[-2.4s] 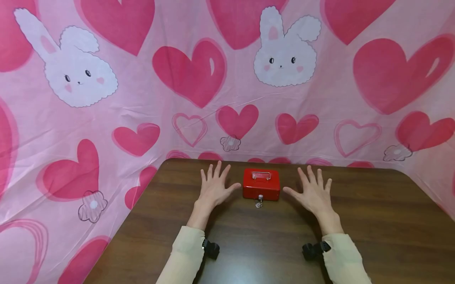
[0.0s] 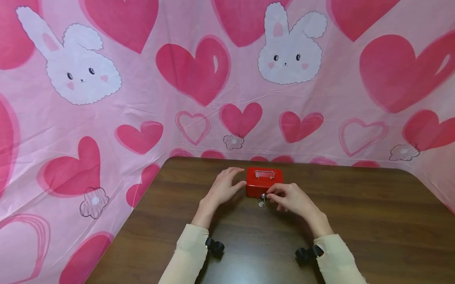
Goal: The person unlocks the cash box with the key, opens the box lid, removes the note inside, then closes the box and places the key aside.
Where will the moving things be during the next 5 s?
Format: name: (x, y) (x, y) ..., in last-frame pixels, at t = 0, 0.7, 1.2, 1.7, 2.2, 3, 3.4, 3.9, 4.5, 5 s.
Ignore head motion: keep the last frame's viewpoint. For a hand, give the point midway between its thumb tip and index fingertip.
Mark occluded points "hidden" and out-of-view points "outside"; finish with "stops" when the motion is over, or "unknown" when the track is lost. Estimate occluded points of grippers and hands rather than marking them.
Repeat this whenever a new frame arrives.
right hand: (268, 199) (265, 203) (264, 204) (266, 205) (267, 205) (269, 204) (271, 200) (279, 190) (287, 187) (286, 192)

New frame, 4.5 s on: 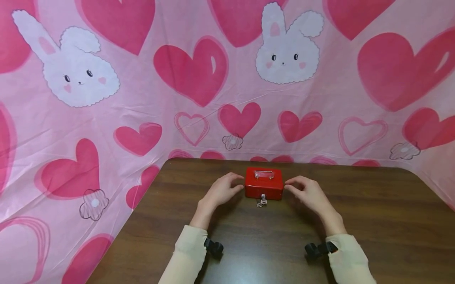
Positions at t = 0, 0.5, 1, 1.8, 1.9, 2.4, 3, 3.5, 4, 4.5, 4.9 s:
left hand: (244, 184) (243, 187) (246, 188) (248, 182) (248, 182) (248, 180) (247, 177) (247, 175) stops
right hand: (286, 187) (285, 192) (284, 193) (285, 188) (284, 189) (285, 187) (285, 185) (285, 182) (284, 179) stops

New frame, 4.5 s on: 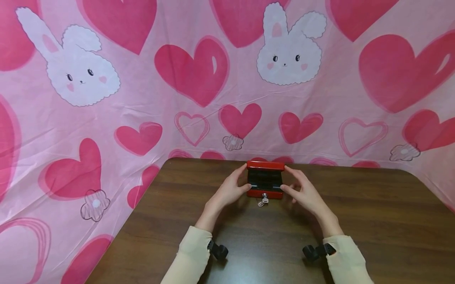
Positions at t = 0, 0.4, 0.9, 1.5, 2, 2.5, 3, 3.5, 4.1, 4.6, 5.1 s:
left hand: (249, 175) (249, 174) (250, 176) (250, 183) (249, 183) stops
right hand: (283, 178) (283, 177) (281, 177) (279, 176) (281, 177) (281, 178) (281, 183) (278, 189) stops

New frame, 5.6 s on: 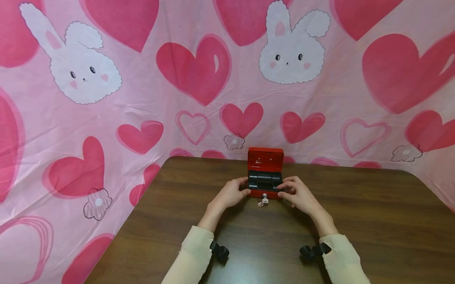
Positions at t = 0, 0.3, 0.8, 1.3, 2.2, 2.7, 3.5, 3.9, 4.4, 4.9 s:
black plastic coin tray: (265, 181) (266, 180) (266, 180) (265, 180) (266, 177) (270, 175) (283, 172) (291, 173) (299, 175) (303, 176)
right hand: (279, 193) (280, 194) (280, 193) (281, 191) (281, 188) (285, 186) (301, 182) (309, 183) (317, 185) (320, 186)

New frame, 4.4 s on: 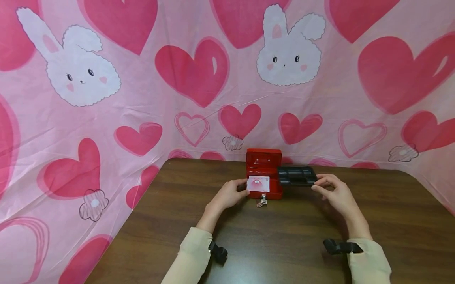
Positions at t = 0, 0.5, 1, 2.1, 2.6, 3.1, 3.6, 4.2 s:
right hand: (315, 186) (318, 187) (316, 188) (313, 190) (313, 183) (305, 180) (296, 180) (284, 183)

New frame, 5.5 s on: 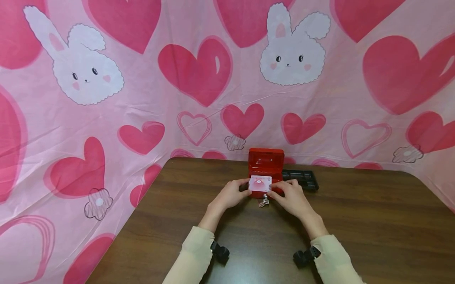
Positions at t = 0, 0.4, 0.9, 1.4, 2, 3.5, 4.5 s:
folded pink banknote: (260, 184) (259, 182) (259, 180) (259, 178) (266, 172) (287, 179) (298, 186)
right hand: (271, 192) (269, 191) (267, 187) (267, 184) (276, 178) (299, 179) (310, 185)

